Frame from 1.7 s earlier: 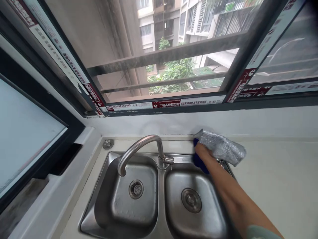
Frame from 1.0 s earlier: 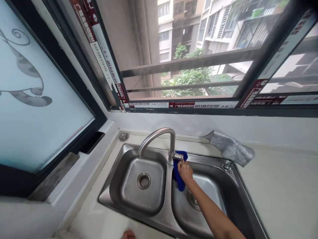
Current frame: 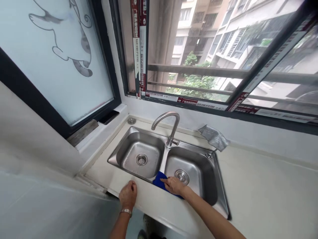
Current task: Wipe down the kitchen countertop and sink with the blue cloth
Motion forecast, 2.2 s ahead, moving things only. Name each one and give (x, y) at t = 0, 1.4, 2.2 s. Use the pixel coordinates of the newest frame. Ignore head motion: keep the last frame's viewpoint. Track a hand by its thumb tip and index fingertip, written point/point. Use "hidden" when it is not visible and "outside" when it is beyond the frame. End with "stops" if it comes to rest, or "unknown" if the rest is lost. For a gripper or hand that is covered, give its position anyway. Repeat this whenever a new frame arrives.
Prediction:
blue cloth: (165, 183) (253, 213) (241, 184)
left hand: (132, 185)/(134, 186) (135, 184)/(136, 184) (144, 190)/(144, 190)
right hand: (166, 185)/(161, 181) (249, 200)/(253, 191) (230, 176)/(229, 165)

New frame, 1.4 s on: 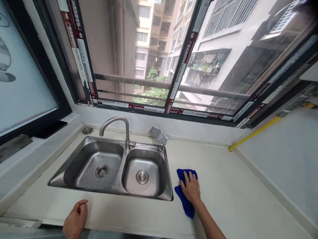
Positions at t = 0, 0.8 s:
blue cloth: (187, 191) (180, 170)
left hand: (83, 203)/(86, 203) (94, 207)/(95, 207)
right hand: (184, 181)/(187, 174) (174, 166)/(173, 158)

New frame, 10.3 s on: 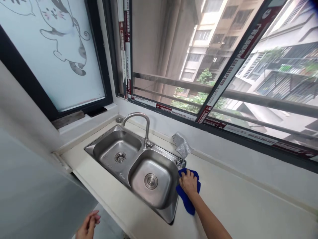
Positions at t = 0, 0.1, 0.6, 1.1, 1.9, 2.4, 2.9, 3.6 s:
blue cloth: (188, 189) (187, 196) (182, 220) (189, 197) (189, 192) (180, 233) (162, 233) (134, 200)
left hand: (95, 216)/(97, 214) (106, 207)/(108, 204) (116, 193)/(120, 191) (117, 193)/(120, 192) (118, 193)/(121, 192) (118, 194)/(121, 192) (117, 194)/(121, 193) (114, 194)/(119, 191)
right hand: (182, 178)/(182, 175) (182, 183)/(181, 180) (175, 219)/(171, 213) (181, 185)/(178, 182) (181, 185)/(179, 183) (174, 228)/(170, 223) (156, 224)/(152, 212) (124, 192)/(121, 183)

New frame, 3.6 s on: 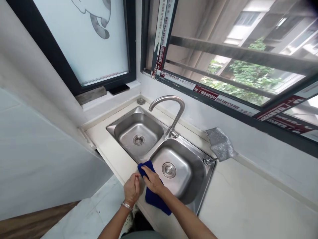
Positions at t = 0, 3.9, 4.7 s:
blue cloth: (154, 187) hidden (184, 186)

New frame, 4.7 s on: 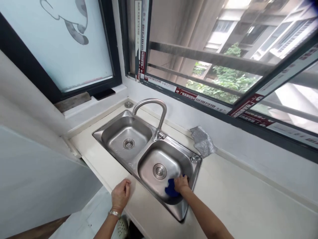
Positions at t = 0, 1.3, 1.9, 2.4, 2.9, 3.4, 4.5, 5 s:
blue cloth: (174, 187) (221, 225) (206, 219) (239, 234) (225, 177) (213, 162) outside outside
right hand: (173, 186)/(175, 184) (245, 225)/(242, 208) (198, 208)/(203, 197) (229, 222)/(243, 215) (214, 172)/(217, 164) (203, 156)/(204, 149) outside outside/(199, 223)

